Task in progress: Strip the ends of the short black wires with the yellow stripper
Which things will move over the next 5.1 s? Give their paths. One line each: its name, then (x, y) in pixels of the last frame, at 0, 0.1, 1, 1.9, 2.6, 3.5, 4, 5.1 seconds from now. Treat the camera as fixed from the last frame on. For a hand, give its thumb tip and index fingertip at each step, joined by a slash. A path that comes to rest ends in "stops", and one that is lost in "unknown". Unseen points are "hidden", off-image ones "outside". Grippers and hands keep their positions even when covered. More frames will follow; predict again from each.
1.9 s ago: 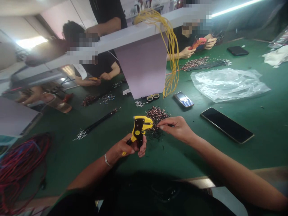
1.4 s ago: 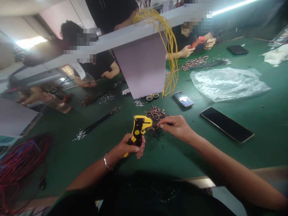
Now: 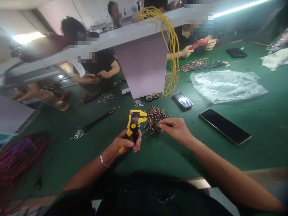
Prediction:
yellow and black wire stripper: (134, 123) (132, 120) (136, 122) (135, 124) (134, 124) (138, 127) (141, 129) (140, 129)
short black wire: (158, 125) (158, 125) (150, 139) (158, 126) (159, 122) (152, 130) (148, 133) (147, 131)
left hand: (133, 145)/(140, 135) (132, 143)/(139, 132) (143, 140)/(140, 133) (134, 149)/(144, 135) (129, 151)/(143, 135) (135, 152)/(145, 136) (140, 154)/(147, 139) (145, 145)/(143, 142)
right hand: (160, 125)/(157, 128) (159, 126)/(156, 129) (153, 140)/(148, 143) (161, 126)/(159, 131) (162, 123)/(159, 126) (154, 131)/(154, 138) (151, 134)/(151, 143) (150, 134)/(151, 139)

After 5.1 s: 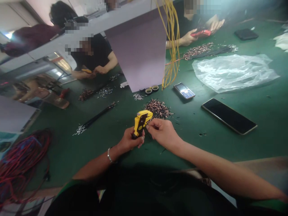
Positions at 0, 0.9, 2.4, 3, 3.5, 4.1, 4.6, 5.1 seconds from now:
yellow and black wire stripper: (141, 123) (140, 121) (137, 118) (138, 123) (139, 123) (136, 120) (132, 116) (133, 116)
short black wire: (148, 125) (149, 125) (156, 119) stops
left hand: (146, 138)/(144, 136) (145, 135)/(141, 133) (134, 139)/(145, 130) (129, 144)/(145, 140) (133, 144)/(143, 140) (139, 138)/(140, 136) (135, 137)/(139, 133) (131, 137)/(140, 132)
right hand: (151, 128)/(152, 133) (150, 126)/(153, 134) (157, 120)/(157, 123) (157, 120)/(155, 122) (156, 121)/(155, 122) (156, 119)/(154, 121) stops

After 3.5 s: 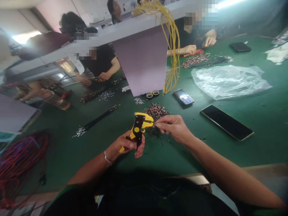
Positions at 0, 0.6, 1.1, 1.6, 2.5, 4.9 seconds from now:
yellow and black wire stripper: (138, 126) (136, 123) (132, 120) (133, 120) (140, 122) hidden
short black wire: (154, 123) (155, 122) (155, 121) (155, 122) (147, 134) hidden
left hand: (133, 147)/(142, 144) (138, 142)/(139, 139) (134, 140)/(138, 136) (131, 140)/(139, 135) (137, 138)/(144, 135) unknown
right hand: (155, 125)/(154, 126) (154, 123)/(153, 125) (157, 122)/(156, 124) (156, 123)/(155, 124) (148, 137)/(145, 139) unknown

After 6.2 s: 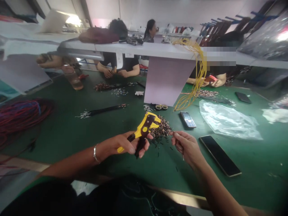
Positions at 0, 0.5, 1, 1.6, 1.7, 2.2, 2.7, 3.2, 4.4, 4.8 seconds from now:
short black wire: (173, 133) (171, 137) (166, 137) (165, 139) (164, 139) (164, 139) (164, 140) (164, 140) (164, 135) (164, 135)
left hand: (131, 153)/(152, 139) (132, 149)/(151, 138) (131, 150)/(151, 142) (132, 152)/(150, 142) (132, 151)/(150, 142) (133, 151)/(150, 143) (135, 152)/(149, 144) (138, 150)/(148, 144) (139, 151)/(150, 144) (137, 150)/(151, 144)
right hand: (174, 133)/(171, 135) (173, 140)/(170, 140) (169, 139)/(166, 140) (166, 141)/(163, 141) (166, 141)/(163, 142) (167, 141)/(163, 142) (167, 142)/(163, 143) (166, 142)/(163, 142) (167, 137)/(162, 137) (167, 138)/(162, 137)

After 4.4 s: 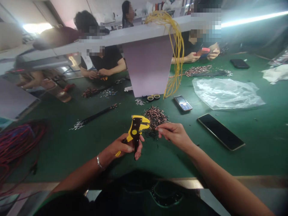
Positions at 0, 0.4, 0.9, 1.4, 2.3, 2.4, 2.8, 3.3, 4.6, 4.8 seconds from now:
left hand: (132, 151)/(144, 141) (130, 151)/(144, 141) (129, 153)/(145, 143) (130, 154)/(144, 145) (130, 154)/(142, 147) (130, 154)/(142, 148) (133, 153)/(141, 148) (138, 151)/(141, 146) (129, 156)/(147, 139) (131, 156)/(149, 139)

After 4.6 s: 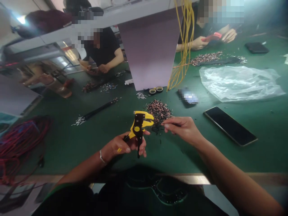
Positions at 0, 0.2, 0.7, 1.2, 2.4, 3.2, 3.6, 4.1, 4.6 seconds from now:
left hand: (129, 152)/(148, 134) (131, 153)/(150, 135) (130, 153)/(149, 136) (130, 154)/(148, 137) (131, 153)/(146, 141) (140, 149)/(143, 143) (139, 148)/(143, 143) (134, 149)/(145, 140) (134, 152)/(145, 142)

